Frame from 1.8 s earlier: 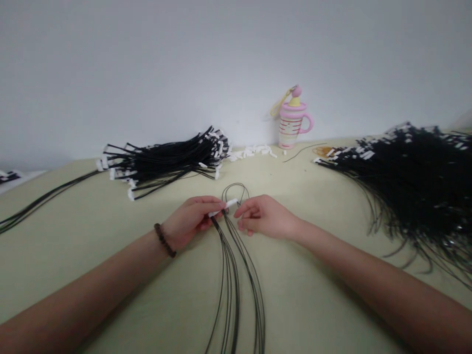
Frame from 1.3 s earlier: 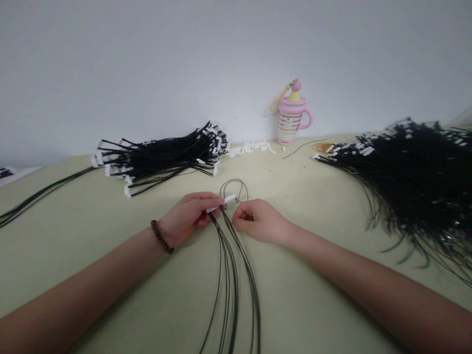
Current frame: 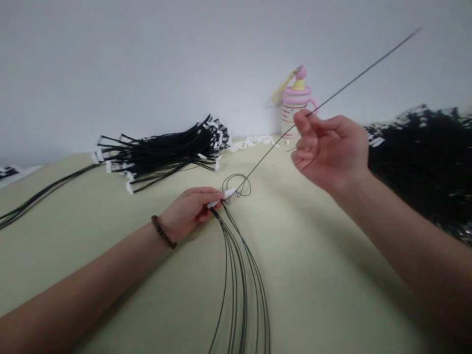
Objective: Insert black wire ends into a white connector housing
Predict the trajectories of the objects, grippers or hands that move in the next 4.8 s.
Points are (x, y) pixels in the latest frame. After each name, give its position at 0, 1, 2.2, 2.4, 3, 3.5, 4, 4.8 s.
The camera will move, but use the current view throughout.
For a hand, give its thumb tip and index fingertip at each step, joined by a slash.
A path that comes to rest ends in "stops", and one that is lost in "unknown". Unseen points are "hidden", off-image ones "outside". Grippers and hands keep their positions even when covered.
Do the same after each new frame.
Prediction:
left hand: (226, 197)/(224, 202) (222, 196)/(223, 201) (224, 196)/(225, 200) (224, 196)/(225, 200) (226, 197)/(225, 202) (226, 197)/(225, 202) (233, 204)/(229, 211) (224, 195)/(223, 200)
right hand: (312, 120)/(301, 117) (248, 211)/(262, 220) (249, 210)/(259, 222) (249, 210)/(259, 222) (247, 209)/(257, 222) (246, 210)/(256, 222) (245, 211)/(249, 216) (246, 205)/(244, 207)

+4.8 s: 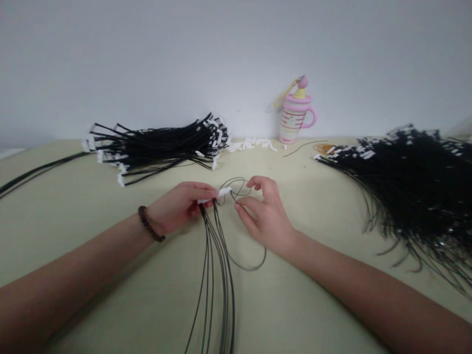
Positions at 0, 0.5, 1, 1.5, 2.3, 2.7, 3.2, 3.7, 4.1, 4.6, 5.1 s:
black wire bundle with white connectors: (219, 200) (222, 229) (223, 209) (224, 209) (223, 209) (222, 209) (222, 207) stops
left hand: (219, 194)/(217, 199) (222, 223)/(216, 229) (227, 207)/(221, 213) (227, 206)/(221, 213) (227, 205)/(221, 211) (228, 203)/(221, 211) (226, 202)/(220, 210) stops
right hand: (240, 206)/(237, 207) (251, 189)/(245, 183) (222, 225)/(235, 238) (224, 226)/(231, 236) (233, 238)/(228, 228) (271, 174)/(262, 175) (282, 158)/(279, 166) (243, 210)/(255, 222) (244, 211)/(256, 223) (245, 210)/(257, 222) (242, 211)/(248, 220)

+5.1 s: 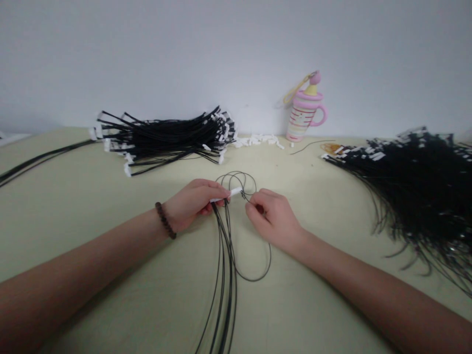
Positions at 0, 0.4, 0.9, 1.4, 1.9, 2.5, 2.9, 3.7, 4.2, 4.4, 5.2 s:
black wire bundle with white connectors: (229, 199) (231, 203) (231, 205) (231, 206) (232, 208) (232, 208) (232, 209) (235, 211) (234, 211) (234, 212) (230, 197)
left hand: (234, 195)/(227, 202) (235, 198)/(229, 205) (235, 200)/(232, 206) (236, 202)/(231, 208) (237, 202)/(231, 209) (238, 202)/(232, 210) (238, 205)/(232, 212) (240, 206)/(235, 214) (240, 207)/(234, 214) (239, 207)/(234, 215) (233, 191)/(229, 197)
right hand: (250, 206)/(256, 216) (250, 208)/(253, 218) (249, 209)/(248, 218) (246, 210)/(247, 220) (244, 210)/(246, 218) (245, 209)/(246, 218) (245, 210)/(247, 219) (246, 211)/(248, 220) (246, 212)/(250, 222) (246, 213)/(249, 222) (246, 205)/(244, 210)

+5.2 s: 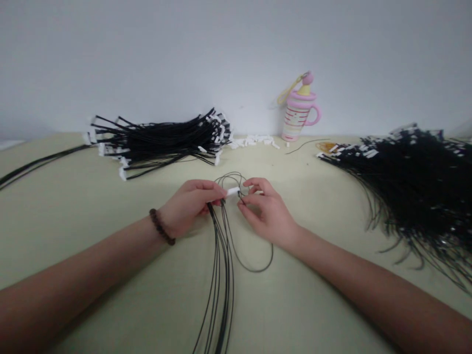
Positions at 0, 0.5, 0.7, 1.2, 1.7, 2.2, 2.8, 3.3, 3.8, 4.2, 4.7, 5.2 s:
black wire bundle with white connectors: (226, 199) (224, 246) (229, 227) (228, 203) (228, 202) (225, 200) (223, 196) (222, 195) (222, 194) (224, 196) stops
left hand: (229, 193)/(225, 198) (225, 238)/(218, 243) (234, 222)/(227, 229) (232, 199)/(227, 206) (231, 196)/(225, 206) (229, 194)/(226, 201) (226, 192)/(223, 197) (226, 191)/(223, 195) (225, 191)/(223, 194) (227, 191)/(223, 196) (227, 191)/(224, 197) (228, 192)/(223, 201)
right hand: (242, 206)/(241, 211) (250, 188)/(245, 186) (264, 184)/(258, 175) (230, 217)/(238, 228) (234, 218)/(231, 216) (331, 121)/(329, 120) (248, 205)/(253, 217) (250, 210)/(254, 220) (248, 211)/(254, 221) (248, 214)/(255, 223) (248, 215)/(256, 223) (246, 218)/(252, 225)

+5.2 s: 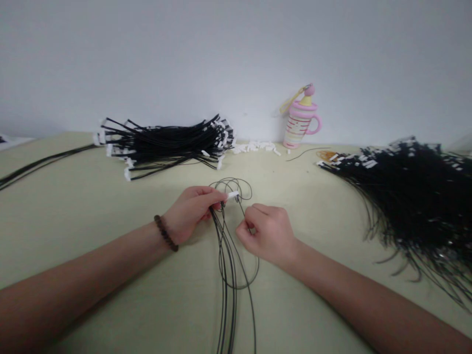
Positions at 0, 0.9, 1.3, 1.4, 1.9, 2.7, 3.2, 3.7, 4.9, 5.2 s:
black wire bundle with white connectors: (226, 202) (226, 201) (226, 202) (226, 202) (229, 213) (209, 185) (228, 212) (226, 208) (225, 204) (225, 204)
left hand: (229, 197)/(224, 205) (229, 195)/(225, 203) (230, 197)/(226, 205) (231, 198)/(226, 206) (234, 206)/(226, 217) (210, 183)/(211, 183) (235, 209)/(227, 216) (233, 202)/(226, 209) (231, 199)/(225, 206) (231, 199)/(225, 206)
right hand: (246, 222)/(251, 230) (245, 223)/(250, 229) (244, 222)/(248, 227) (243, 220)/(247, 226) (242, 218)/(240, 221) (250, 201)/(245, 201) (265, 192)/(257, 185) (238, 217)/(230, 218) (248, 213)/(252, 220) (248, 214)/(250, 222)

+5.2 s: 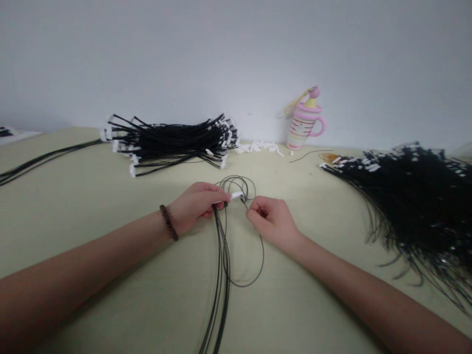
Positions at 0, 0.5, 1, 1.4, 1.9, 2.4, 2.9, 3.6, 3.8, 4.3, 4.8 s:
black wire bundle with white connectors: (229, 203) (228, 202) (229, 202) (228, 203) (229, 204) (230, 204) (231, 208) (231, 211) stops
left hand: (234, 197)/(228, 204) (235, 197)/(228, 204) (235, 198)/(229, 205) (235, 198)/(228, 205) (236, 199)/(229, 206) (236, 199)/(228, 206) (237, 203)/(229, 210) (237, 205)/(230, 213) stops

